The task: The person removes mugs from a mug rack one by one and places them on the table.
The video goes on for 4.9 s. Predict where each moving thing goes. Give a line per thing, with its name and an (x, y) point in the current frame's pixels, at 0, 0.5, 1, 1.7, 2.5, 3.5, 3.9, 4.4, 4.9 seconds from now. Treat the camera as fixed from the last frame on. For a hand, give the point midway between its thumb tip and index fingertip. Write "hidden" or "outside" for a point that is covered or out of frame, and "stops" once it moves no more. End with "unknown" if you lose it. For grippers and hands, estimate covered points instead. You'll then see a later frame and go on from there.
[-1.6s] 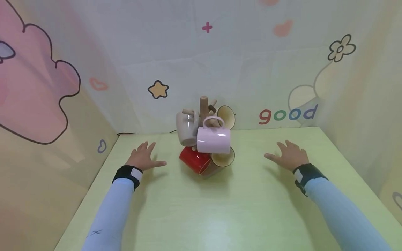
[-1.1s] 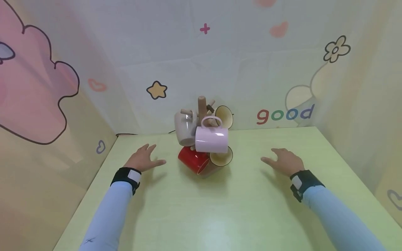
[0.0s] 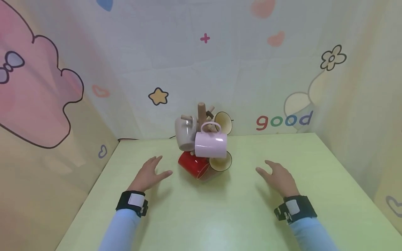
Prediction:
pink mug: (211, 144) (211, 144) (211, 144) (211, 144) (211, 144) (211, 143) (211, 144) (211, 143) (215, 151)
left hand: (172, 161) (176, 160) (179, 160) (190, 164) (212, 161) (210, 145) (209, 143) (209, 143) (211, 148)

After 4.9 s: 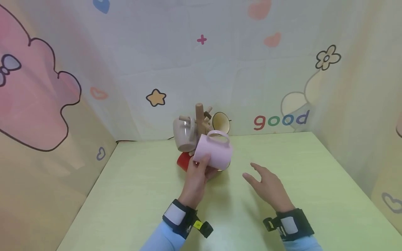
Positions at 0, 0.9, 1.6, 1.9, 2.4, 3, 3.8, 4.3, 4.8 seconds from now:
pink mug: (213, 151) (224, 175) (232, 188) (232, 188) (233, 191) (250, 185) (277, 167) (289, 159) (294, 156)
left hand: (210, 148) (224, 171) (231, 183) (231, 183) (231, 185) (213, 189) (186, 185) (182, 186) (181, 187)
right hand: (247, 166) (244, 181) (240, 196) (241, 196) (246, 196) (261, 187) (285, 172) (296, 165) (299, 162)

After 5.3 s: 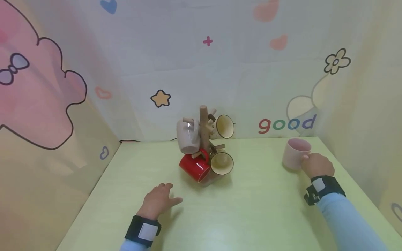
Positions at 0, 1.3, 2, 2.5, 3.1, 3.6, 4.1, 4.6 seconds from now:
left hand: (181, 189) (185, 192) (185, 192) (184, 191) (184, 187) (184, 187) (185, 182) (183, 150)
right hand: (303, 159) (307, 158) (306, 158) (307, 159) (306, 167) (293, 169) (267, 172) (236, 154)

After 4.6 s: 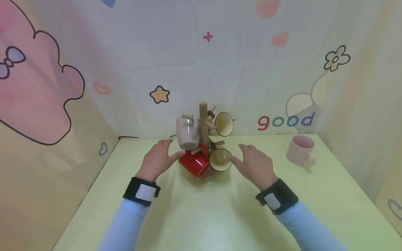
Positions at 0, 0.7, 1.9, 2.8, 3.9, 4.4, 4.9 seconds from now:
left hand: (183, 146) (191, 118) (193, 120) (195, 121) stops
right hand: (236, 151) (213, 135) (213, 128) (217, 123) (217, 118) (217, 116) (219, 114)

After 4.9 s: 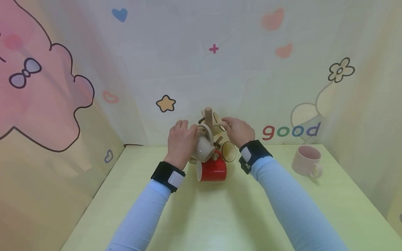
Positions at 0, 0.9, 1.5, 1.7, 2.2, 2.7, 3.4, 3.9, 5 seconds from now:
light grey mug: (203, 146) (203, 146) (203, 146) (203, 146) (197, 147) (199, 147) (196, 147) (191, 149) (187, 164)
left hand: (201, 131) (183, 134) (185, 147) (187, 148) (193, 145) (197, 143) (195, 142) (189, 143) (180, 160)
right hand: (224, 123) (239, 143) (244, 173) (243, 181) (243, 185) (246, 188) (248, 190) (250, 193) (252, 197)

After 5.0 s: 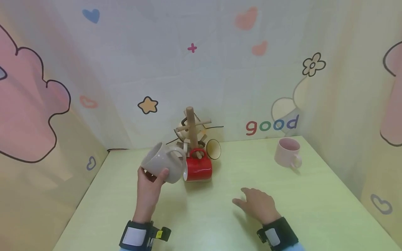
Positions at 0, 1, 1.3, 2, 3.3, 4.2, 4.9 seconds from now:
light grey mug: (163, 163) (189, 181) (200, 187) (212, 194) (230, 189) (288, 176) (303, 172)
left hand: (165, 161) (191, 180) (201, 186) (211, 192) (194, 194) unknown
right hand: (238, 191) (229, 195) (225, 198) (227, 200) (242, 194) (295, 185) (308, 180)

